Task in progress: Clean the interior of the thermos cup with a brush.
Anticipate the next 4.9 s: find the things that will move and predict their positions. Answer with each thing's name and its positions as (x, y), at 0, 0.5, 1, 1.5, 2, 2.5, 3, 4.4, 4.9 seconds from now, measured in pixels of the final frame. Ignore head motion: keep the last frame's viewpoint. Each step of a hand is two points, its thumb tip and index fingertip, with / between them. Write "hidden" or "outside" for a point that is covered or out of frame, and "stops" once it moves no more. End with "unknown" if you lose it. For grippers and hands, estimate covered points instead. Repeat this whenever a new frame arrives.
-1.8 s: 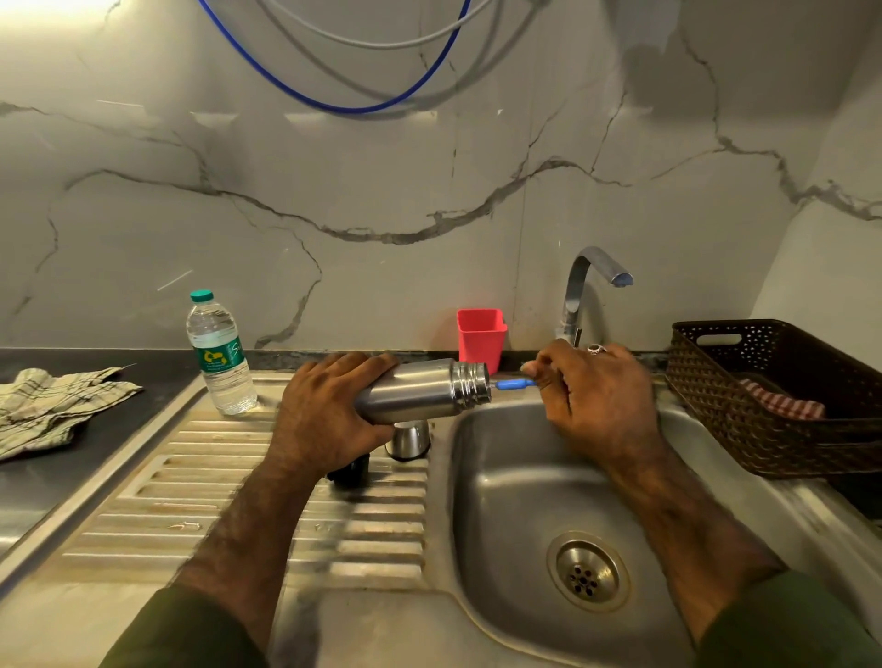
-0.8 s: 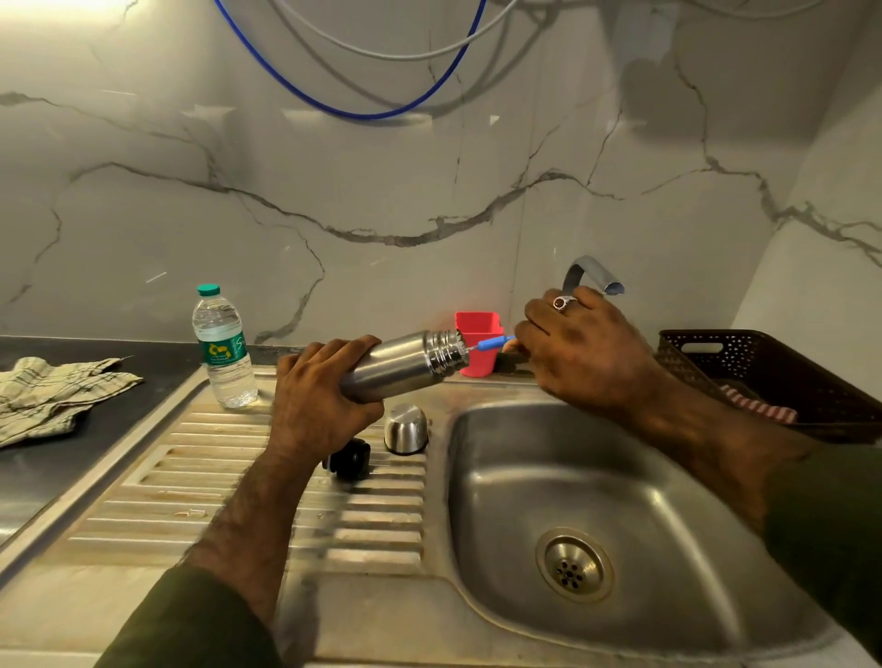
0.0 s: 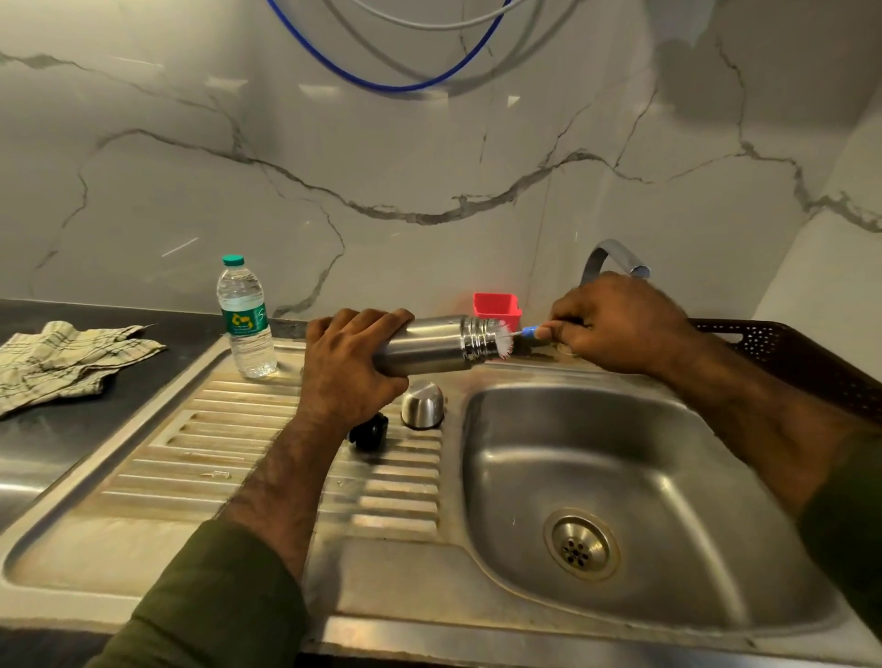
left hand: (406, 379)/(402, 318) (400, 382)/(402, 322) (389, 377)/(390, 315) (409, 384)/(410, 327) (391, 377)/(389, 318) (410, 385)/(411, 328) (402, 382)/(403, 325) (420, 389)/(415, 336) (415, 378)/(414, 328)
right hand: (537, 326)/(562, 345) (516, 351)/(549, 374) (545, 324)/(563, 346) (524, 342)/(557, 362) (548, 324)/(567, 348) (529, 338)/(554, 358) (545, 334)/(573, 357) (543, 331)/(545, 326) (528, 321)/(544, 340)

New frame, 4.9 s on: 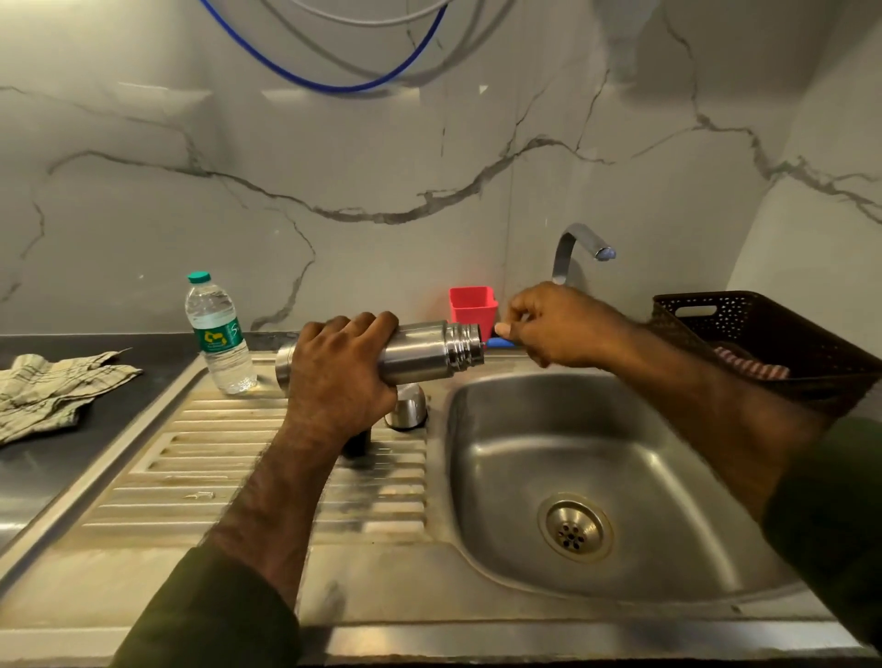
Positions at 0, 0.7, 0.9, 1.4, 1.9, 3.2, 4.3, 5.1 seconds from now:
stainless steel thermos: (387, 354) (381, 339) (388, 343) (382, 343) (382, 345) (338, 346) (331, 327) (369, 335)
blue and white bottle brush: (488, 343) (481, 313) (490, 324) (481, 325) (483, 326) (544, 297) (536, 230) (483, 272)
left hand: (390, 380)/(385, 330) (385, 371)/(374, 317) (391, 375)/(381, 322) (387, 376)/(377, 324) (384, 373)/(379, 322) (339, 373)/(337, 318) (347, 355)/(313, 311) (386, 362)/(353, 315)
right hand: (496, 313)/(513, 331) (506, 301)/(525, 303) (518, 317)/(529, 324) (510, 330)/(516, 328) (500, 327)/(506, 322) (583, 281)/(580, 271) (578, 205)/(582, 208) (516, 278)/(508, 247)

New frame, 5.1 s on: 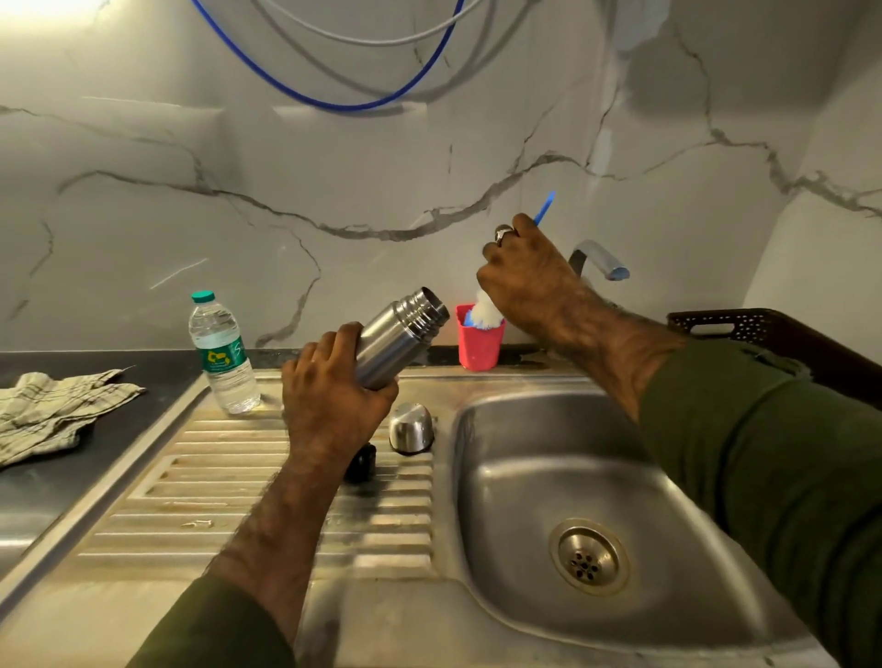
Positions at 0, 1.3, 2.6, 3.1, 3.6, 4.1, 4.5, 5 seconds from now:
stainless steel thermos: (373, 357) (361, 371) (411, 323) (415, 315) (417, 322) (425, 359) (403, 359) (410, 360)
blue and white bottle brush: (492, 292) (512, 270) (507, 248) (514, 219) (553, 273) (548, 316) (546, 347) (557, 329)
left hand: (391, 385)/(357, 336) (395, 346)/(348, 347) (402, 287)/(427, 318) (406, 278)/(432, 310) (404, 286)/(441, 317) (435, 330)/(437, 355) (438, 369)/(406, 346) (444, 369)/(410, 348)
right hand: (525, 298)/(517, 266) (491, 391)/(487, 364) (526, 199)/(523, 188) (537, 171)/(537, 152) (576, 278)/(601, 256) (585, 345)/(585, 335) (592, 362)/(592, 352) (599, 356)/(600, 345)

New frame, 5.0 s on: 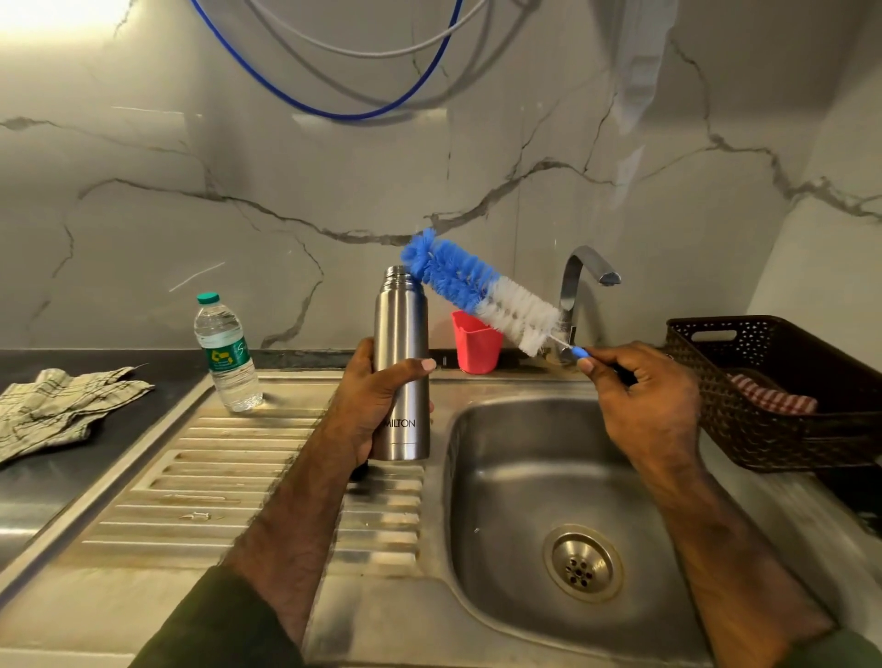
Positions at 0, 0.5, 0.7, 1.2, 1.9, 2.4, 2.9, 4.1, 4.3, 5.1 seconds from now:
stainless steel thermos: (401, 362) (418, 368) (397, 362) (414, 364) (414, 368) (428, 370) (405, 360) (406, 365) (418, 371) (405, 372)
blue and white bottle brush: (546, 333) (527, 345) (561, 344) (548, 343) (549, 355) (534, 347) (552, 352) (543, 358) (540, 351) (547, 360)
left hand: (432, 371)/(403, 350) (458, 380)/(414, 354) (439, 378)/(399, 353) (435, 364)/(419, 349) (439, 358)/(425, 354) (447, 374)/(437, 361) (425, 363)/(412, 348) (431, 364)/(417, 351) (442, 374)/(425, 360) (431, 358)/(410, 350)
right hand: (587, 361)/(589, 350) (571, 370)/(577, 358) (593, 372)/(597, 361) (578, 372)/(585, 361) (573, 382)/(576, 372) (565, 377)/(569, 370) (581, 381)/(585, 372) (569, 381)/(575, 380) (574, 375)/(578, 375) (577, 383)/(583, 383)

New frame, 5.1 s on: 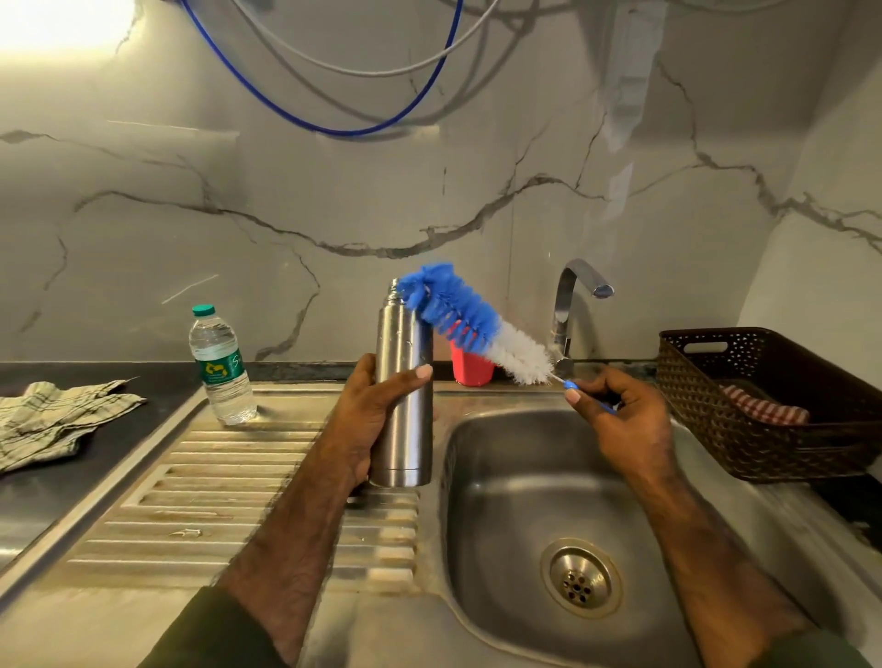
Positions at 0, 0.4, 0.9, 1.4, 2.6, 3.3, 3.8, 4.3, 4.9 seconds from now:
blue and white bottle brush: (543, 370) (533, 376) (531, 373) (519, 370) (530, 375) (535, 380) (520, 375) (524, 377) (518, 373)
left hand: (429, 369)/(407, 361) (422, 372)/(411, 374) (425, 381)/(414, 376) (419, 376)/(415, 374) (405, 353)/(406, 360) (388, 347)/(409, 368) (405, 355)/(407, 353) (413, 355)/(406, 353) (404, 360)/(447, 381)
right hand: (572, 394)/(579, 394) (564, 397)/(570, 398) (562, 395)/(569, 395) (552, 399)/(555, 395) (554, 400)/(558, 397) (559, 406)/(564, 404) (549, 401)/(554, 403) (549, 405)/(556, 408) (547, 401)/(554, 413)

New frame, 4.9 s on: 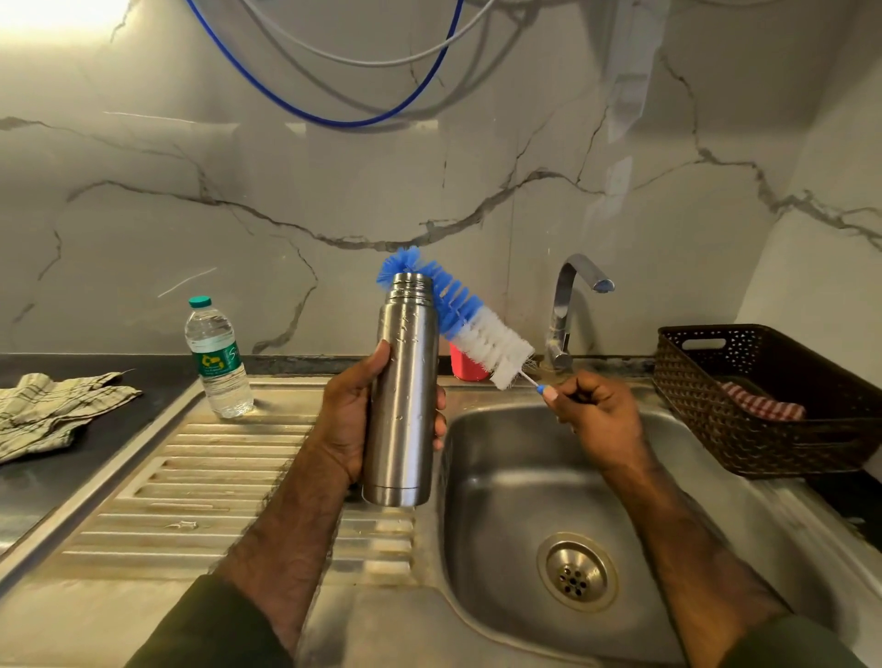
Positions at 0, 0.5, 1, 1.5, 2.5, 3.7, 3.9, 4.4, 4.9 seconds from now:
stainless steel thermos: (404, 390) (397, 373) (352, 343) (353, 340) (338, 341) (375, 343) (402, 345) (398, 346) (361, 338)
blue and white bottle brush: (517, 368) (505, 377) (472, 412) (480, 421) (482, 426) (474, 408) (465, 367) (458, 365) (462, 402)
left hand: (403, 353)/(446, 376) (384, 343)/(417, 355) (321, 315)/(374, 323) (345, 317)/(383, 323) (325, 323)/(363, 330) (359, 325)/(405, 335) (396, 328)/(418, 333) (377, 323)/(419, 336) (361, 326)/(402, 331)
right hand: (546, 397)/(553, 408) (534, 412)/(548, 414) (505, 447)/(527, 448) (511, 449)/(531, 450) (514, 453)/(533, 454) (504, 431)/(523, 435) (492, 410)/(508, 416) (483, 404)/(498, 412) (490, 426)/(509, 434)

